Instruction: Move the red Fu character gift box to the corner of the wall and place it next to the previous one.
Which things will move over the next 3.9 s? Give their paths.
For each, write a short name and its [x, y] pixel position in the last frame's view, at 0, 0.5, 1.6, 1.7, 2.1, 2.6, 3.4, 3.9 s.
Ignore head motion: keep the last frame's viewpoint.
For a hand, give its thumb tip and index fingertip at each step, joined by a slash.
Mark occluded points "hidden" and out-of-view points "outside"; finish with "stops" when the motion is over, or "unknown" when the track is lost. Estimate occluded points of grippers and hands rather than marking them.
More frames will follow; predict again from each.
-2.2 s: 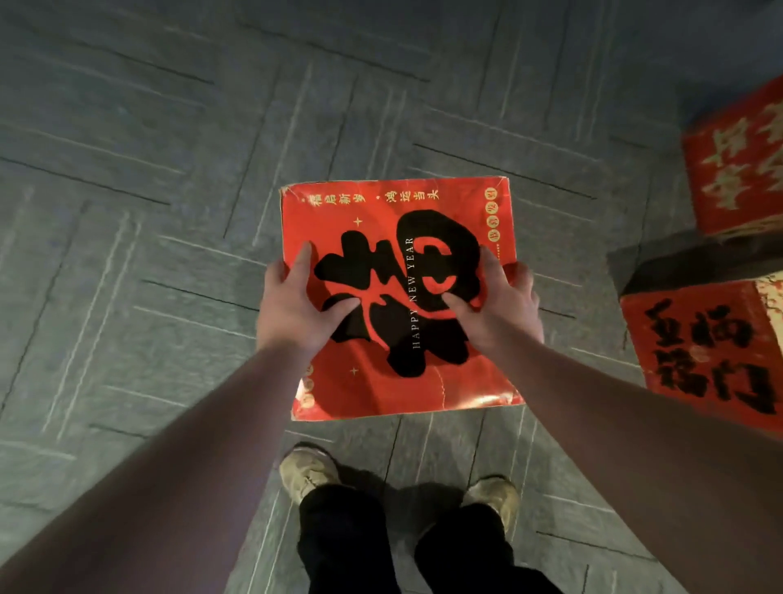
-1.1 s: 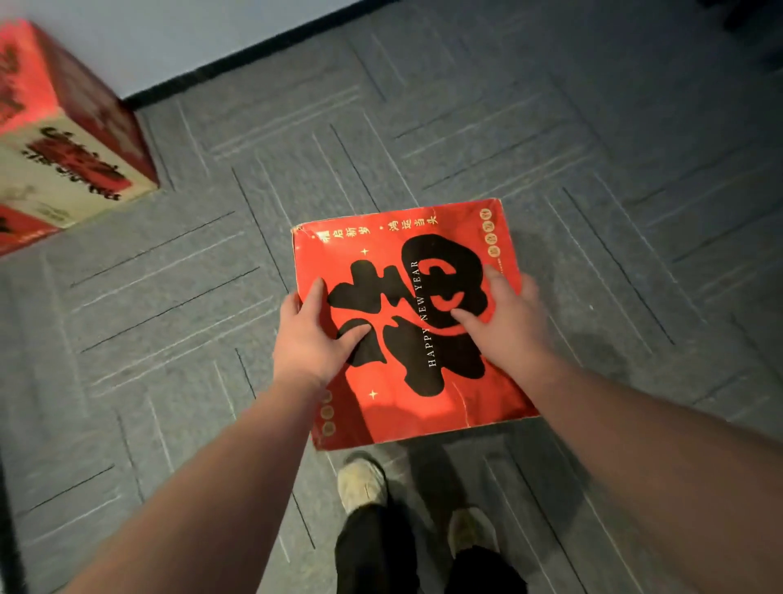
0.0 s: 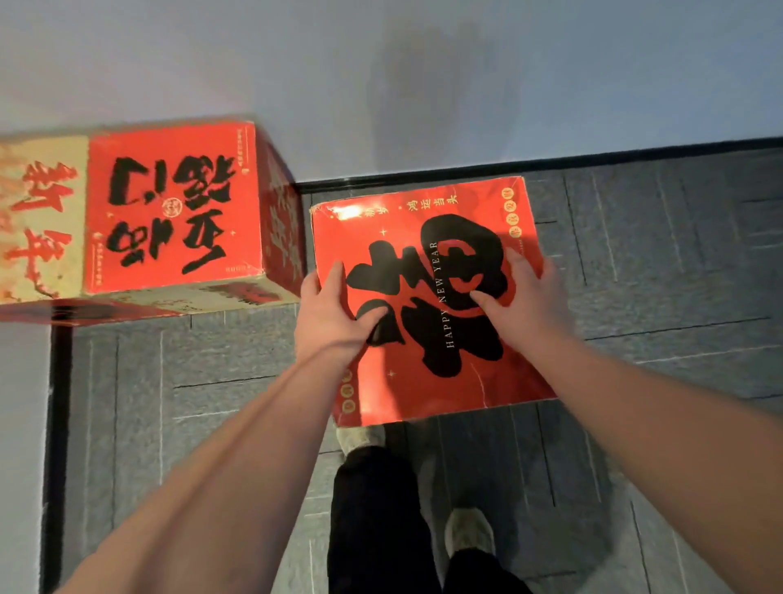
red gift box with black Fu character: [431, 300] [393, 200] [377, 182] [376, 182] [366, 181] [348, 182] [338, 184] [326, 179]
left hand: [383, 306]/[340, 261] [352, 203]/[314, 165] [340, 190]/[305, 156] [339, 190]/[305, 156] [327, 191]/[295, 159] [308, 195]/[277, 160] [295, 202]/[262, 174] [241, 226]/[205, 206]
right hand: [474, 289]/[511, 247] [429, 196]/[462, 163] [412, 183]/[433, 154] [411, 184]/[432, 154] [400, 184]/[423, 153] [384, 185]/[406, 155] [374, 189]/[398, 156] [297, 203]/[306, 177]

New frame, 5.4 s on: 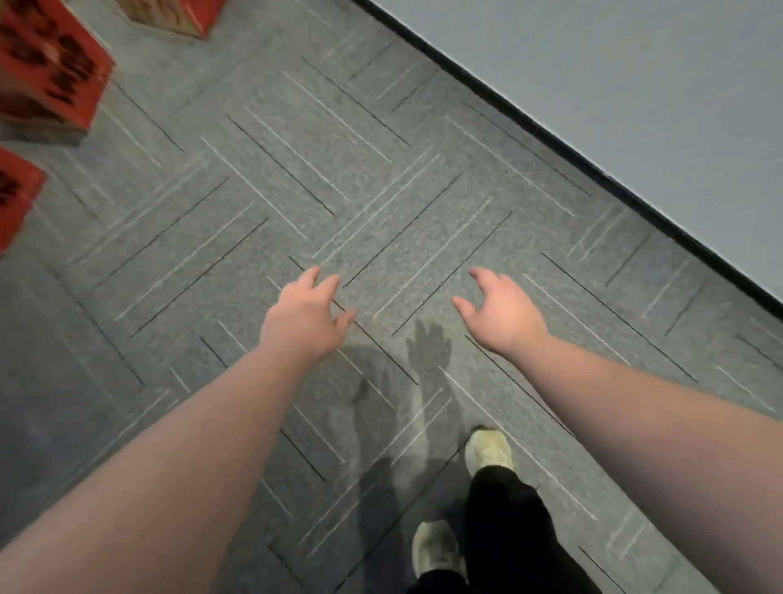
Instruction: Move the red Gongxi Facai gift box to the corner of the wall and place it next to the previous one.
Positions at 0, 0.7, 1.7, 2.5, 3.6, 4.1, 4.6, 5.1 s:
red Gongxi Facai gift box: [175, 12] [175, 12] [175, 12] [213, 25] [234, 44] [290, 67] [347, 126] [397, 216]
left hand: [356, 307]/[337, 271] [143, 106]/[132, 102] outside outside outside outside outside [383, 46]/[436, 37]
right hand: [455, 296]/[472, 271] [219, 79]/[238, 69] outside outside outside outside outside/[334, 6] [359, 94]/[380, 126]

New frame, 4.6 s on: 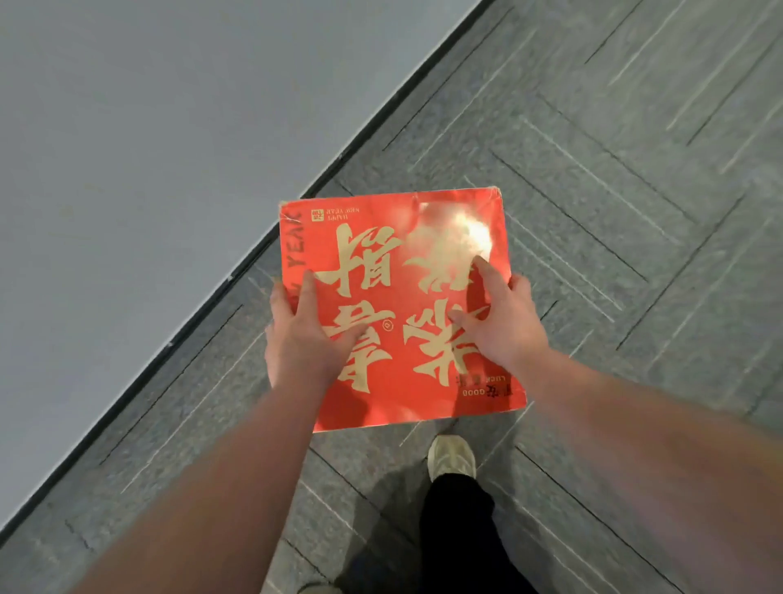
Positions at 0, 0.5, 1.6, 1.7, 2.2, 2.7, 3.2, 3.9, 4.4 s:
red Gongxi Facai gift box: [400, 306] [567, 211] outside outside outside outside outside outside outside
left hand: [367, 317]/[304, 264] [617, 148]/[581, 75] outside outside outside outside outside outside outside
right hand: [452, 303]/[481, 250] [706, 177]/[756, 144] outside outside outside outside outside outside outside

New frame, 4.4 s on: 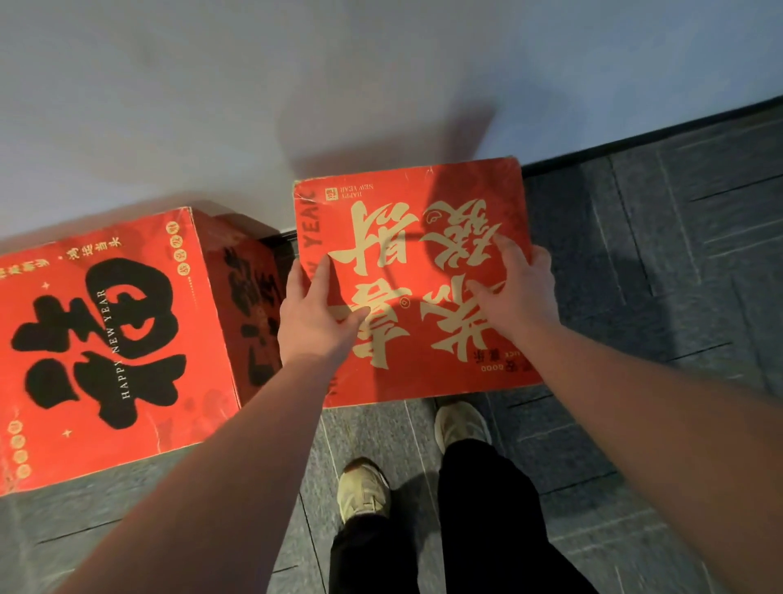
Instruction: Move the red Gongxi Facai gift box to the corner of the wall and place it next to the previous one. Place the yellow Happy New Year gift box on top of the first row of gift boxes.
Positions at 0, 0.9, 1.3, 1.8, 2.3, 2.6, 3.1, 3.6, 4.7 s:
red Gongxi Facai gift box: [418, 282] [370, 277] [362, 282] [333, 285] [331, 287] [303, 294] [310, 312] [310, 312] hidden
left hand: [366, 302]/[318, 248] [318, 307]/[271, 260] [306, 309]/[262, 261] [279, 313]/[239, 267] [278, 312]/[234, 266] [206, 266]/[164, 212] unknown
right hand: [472, 273]/[501, 228] [424, 261]/[448, 211] [413, 272]/[436, 221] [385, 270]/[406, 217] [383, 272]/[404, 219] [337, 234]/[358, 193] unknown

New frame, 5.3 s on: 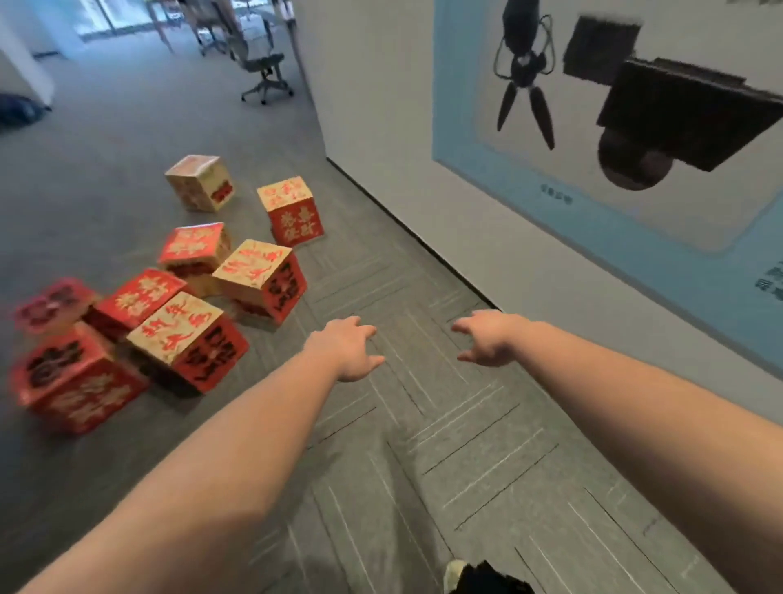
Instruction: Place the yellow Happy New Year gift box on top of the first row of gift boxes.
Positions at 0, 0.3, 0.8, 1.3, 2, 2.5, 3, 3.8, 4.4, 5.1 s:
yellow Happy New Year gift box: [259, 279] [259, 279] [259, 279] [259, 279] [259, 279] [264, 277] [266, 281] [333, 263] [423, 273] [561, 320]
left hand: [387, 355]/[375, 324] [273, 306]/[263, 290] [198, 238]/[193, 233] [206, 212]/[203, 210] [232, 242]/[232, 237] [242, 260]/[240, 251] [246, 265]/[241, 253] [315, 236]/[322, 225] [401, 231]/[423, 220] [539, 241]/[588, 243]
right hand: [453, 356]/[452, 325] [335, 294]/[333, 277] [248, 234]/[252, 225] [241, 214]/[247, 211] [252, 246]/[264, 240] [258, 263]/[273, 253] [265, 268]/[281, 257] [328, 251]/[348, 246] [406, 259]/[433, 265] [517, 282]/[559, 304]

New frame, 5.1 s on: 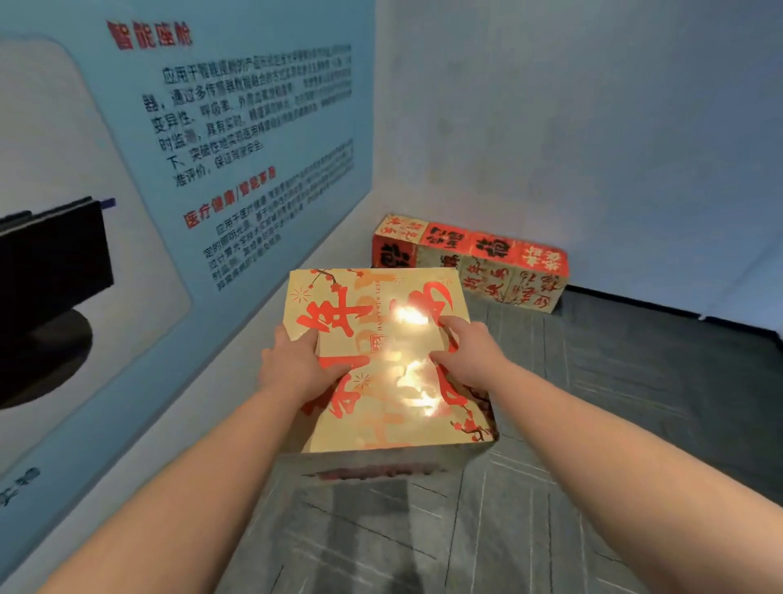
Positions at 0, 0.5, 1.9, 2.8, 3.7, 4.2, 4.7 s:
yellow Happy New Year gift box: [383, 358] [408, 290] [421, 164] [415, 188] [413, 196] [408, 195] [406, 194]
left hand: [360, 358]/[322, 331] [392, 276]/[369, 273] [411, 152]/[403, 152] [406, 176]/[400, 175] [403, 186]/[398, 183] [397, 185]/[392, 182] [396, 184]/[391, 178]
right hand: [431, 354]/[440, 317] [442, 280]/[453, 266] [438, 155]/[444, 152] [429, 182]/[434, 180] [428, 189]/[431, 188] [423, 187]/[426, 186] [420, 187]/[423, 185]

